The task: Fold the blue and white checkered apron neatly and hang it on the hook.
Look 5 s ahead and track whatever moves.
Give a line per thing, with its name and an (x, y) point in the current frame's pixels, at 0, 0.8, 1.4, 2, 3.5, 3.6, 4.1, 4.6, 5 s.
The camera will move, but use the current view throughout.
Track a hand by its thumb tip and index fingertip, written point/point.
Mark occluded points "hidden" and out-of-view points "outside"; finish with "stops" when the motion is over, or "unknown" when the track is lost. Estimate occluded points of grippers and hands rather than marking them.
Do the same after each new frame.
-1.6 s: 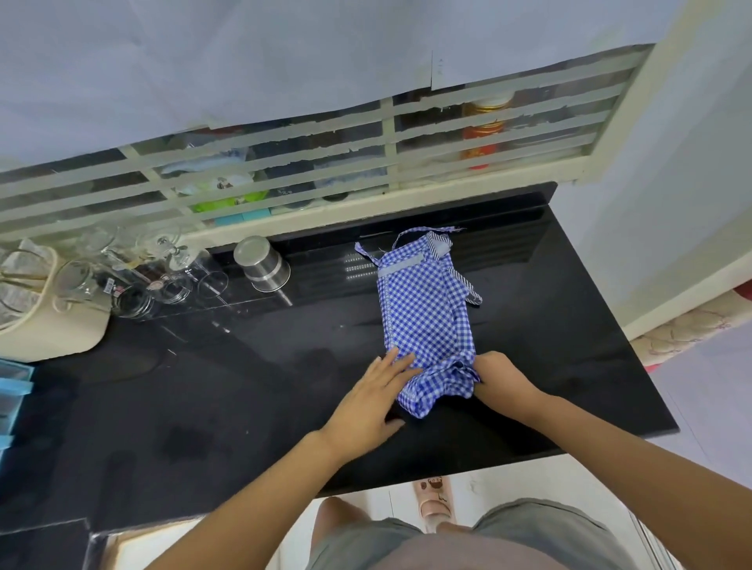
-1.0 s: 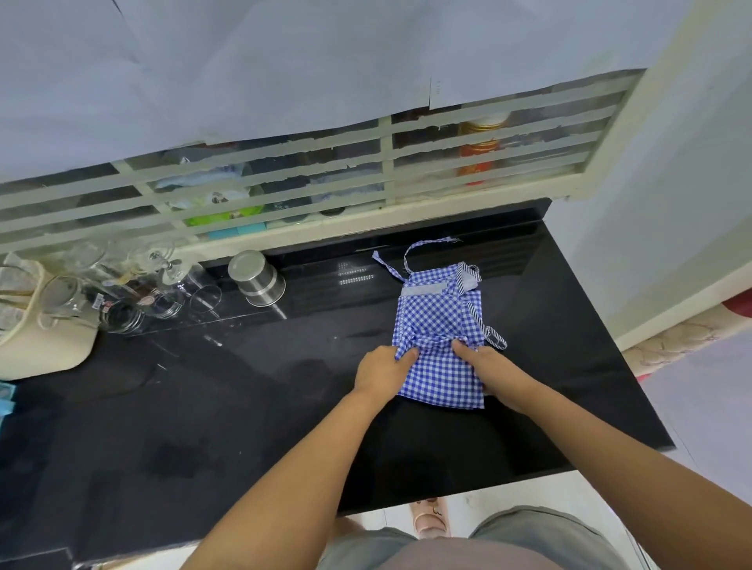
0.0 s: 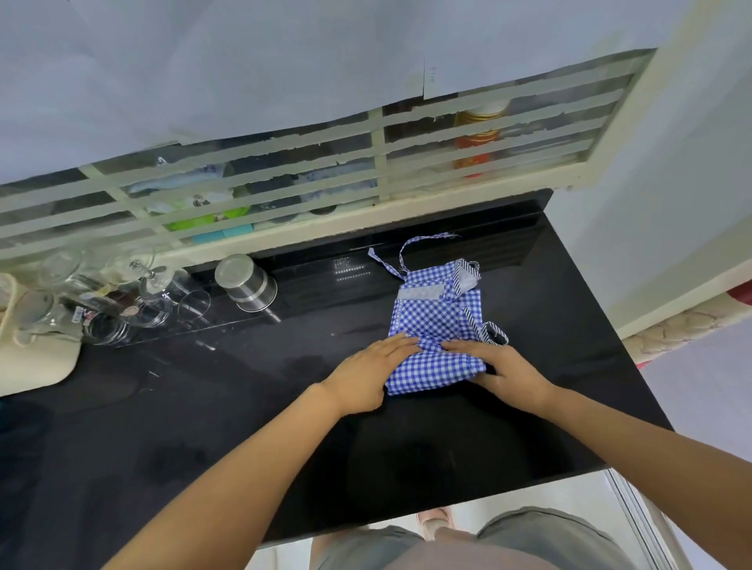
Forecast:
blue and white checkered apron: (435, 330) (448, 318) (427, 318) (357, 343) (251, 351) (257, 338) (279, 326) (326, 331) (318, 313)
left hand: (383, 380)/(417, 341) (428, 325)/(441, 279) (412, 326)/(414, 321) (368, 348)/(377, 333) (238, 355)/(270, 340) (244, 342)/(275, 325) (270, 327)/(292, 319) (325, 327)/(322, 324) (330, 308)/(317, 304)
right hand: (459, 373)/(442, 346) (472, 302)/(475, 317) (480, 262)/(477, 273) (361, 331)/(394, 344) (307, 328)/(302, 308) (292, 339)/(290, 317) (370, 276)/(362, 282) (402, 292)/(409, 275) (327, 315)/(355, 312)

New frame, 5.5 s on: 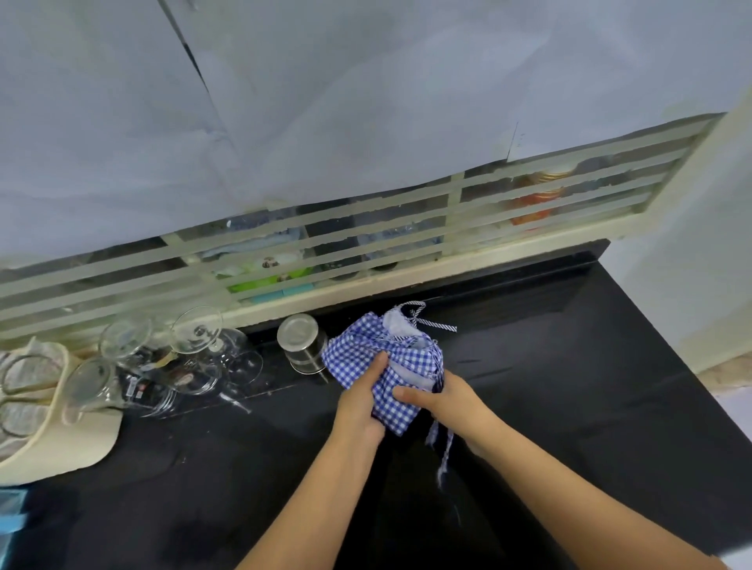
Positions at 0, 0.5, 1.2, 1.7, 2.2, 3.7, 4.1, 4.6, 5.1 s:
blue and white checkered apron: (388, 367) (414, 423) (429, 437) (440, 409) (431, 400) (427, 395) (433, 387) (450, 332) (466, 401)
left hand: (394, 359)/(393, 364) (392, 430)/(401, 386) (429, 477)/(429, 357) (431, 422)/(425, 382) (429, 388)/(406, 380) (426, 386)/(414, 370) (434, 368)/(403, 369) (436, 323)/(436, 320) (437, 387)/(456, 376)
right hand: (393, 398)/(400, 372) (439, 447)/(426, 424) (448, 450)/(452, 446) (455, 407)/(433, 384) (457, 338)/(431, 326) (468, 373)/(442, 339) (423, 318)/(443, 347) (479, 354)/(469, 385) (494, 387)/(469, 387)

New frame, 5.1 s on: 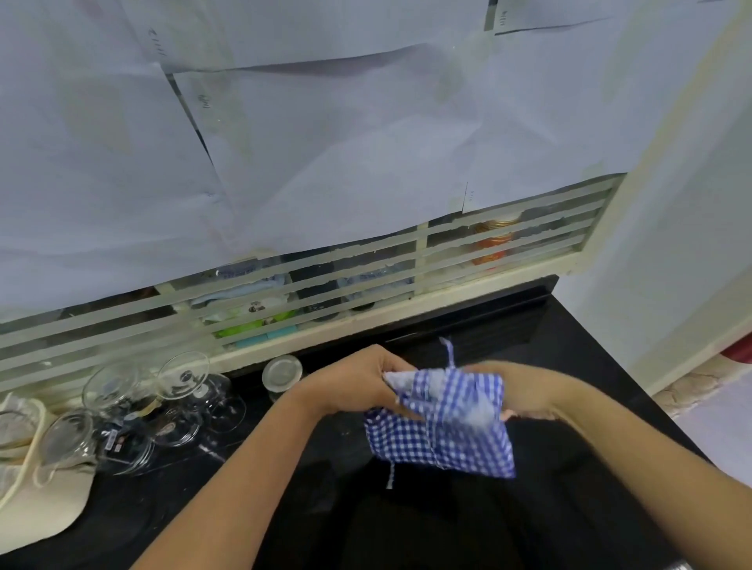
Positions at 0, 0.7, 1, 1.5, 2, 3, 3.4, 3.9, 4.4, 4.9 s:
blue and white checkered apron: (444, 423) (417, 456) (403, 461) (405, 460) (409, 460) (422, 463) (421, 462) (430, 469) (417, 451) (415, 451)
left hand: (416, 411)/(433, 399) (390, 447)/(409, 428) (373, 459)/(397, 421) (400, 446)/(390, 454) (413, 432)/(420, 449) (410, 419)/(418, 426) (419, 431)/(421, 424) (423, 443)/(426, 431) (423, 425)/(422, 417) (401, 463)/(395, 462)
right hand: (468, 409)/(446, 410) (417, 441)/(418, 453) (408, 478)/(426, 471) (413, 472)/(426, 472) (411, 439)/(411, 441) (427, 431)/(436, 424) (414, 441)/(435, 448) (420, 457)/(432, 450) (417, 409)/(403, 417) (438, 419)/(431, 417)

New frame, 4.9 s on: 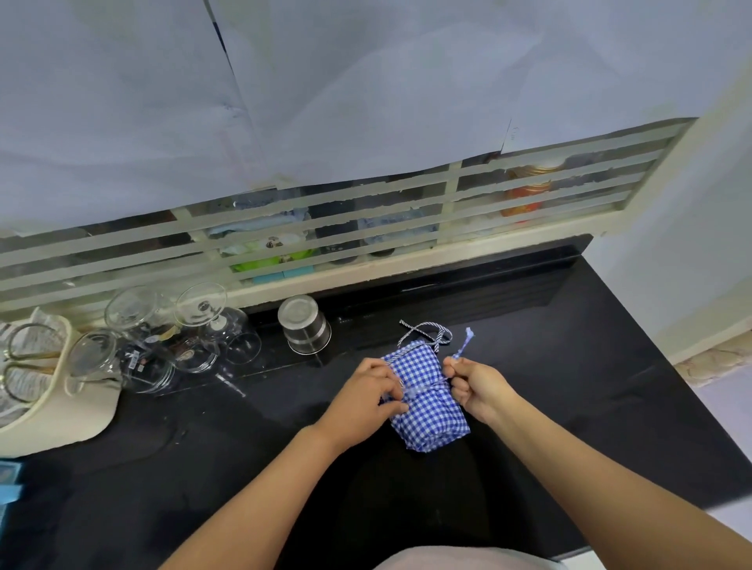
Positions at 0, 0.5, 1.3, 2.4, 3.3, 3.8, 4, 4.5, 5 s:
blue and white checkered apron: (425, 396) (392, 397) (397, 406) (389, 405) (393, 400) (400, 395) (399, 394) (395, 389) (392, 391)
left hand: (411, 405)/(405, 404) (362, 378)/(354, 389) (417, 391)/(410, 406) (395, 377)/(392, 383) (399, 398)/(389, 371) (396, 391)/(393, 385) (400, 386)/(394, 374) (387, 384)/(384, 385) (379, 394)/(378, 396)
right hand: (450, 369)/(444, 366) (417, 382)/(415, 399) (394, 373)/(387, 372) (391, 391)/(383, 368) (398, 385)/(394, 385) (399, 382)/(401, 386) (396, 382)/(393, 383) (407, 377)/(405, 378) (411, 375)/(408, 377)

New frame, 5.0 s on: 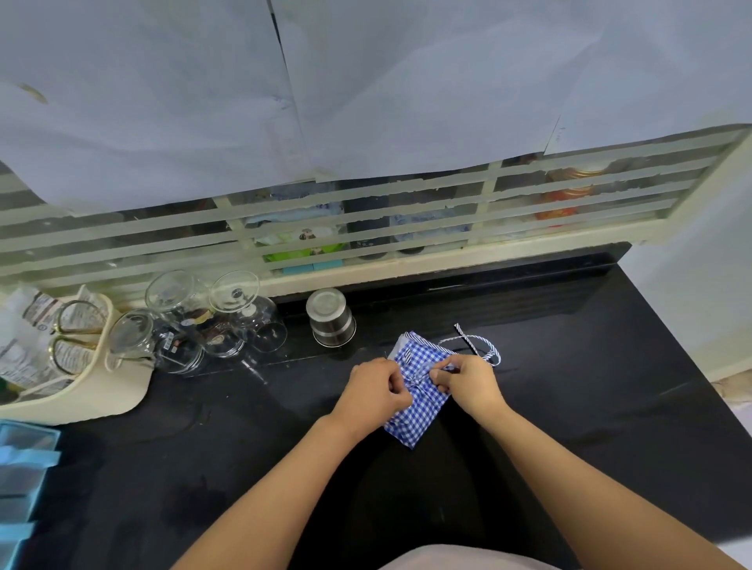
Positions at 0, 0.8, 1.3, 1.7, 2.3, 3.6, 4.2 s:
blue and white checkered apron: (416, 389) (418, 391) (427, 393) (470, 367) (475, 251) outside hidden
left hand: (404, 392)/(402, 394) (410, 385)/(398, 382) (440, 417)/(427, 391) (469, 387)/(463, 347) (451, 282)/(441, 231) (445, 12)/(358, 22) unknown
right hand: (435, 375)/(433, 377) (432, 374)/(431, 377) (436, 370)/(432, 373) (513, 301)/(469, 327) (650, 106)/(657, 141) unknown

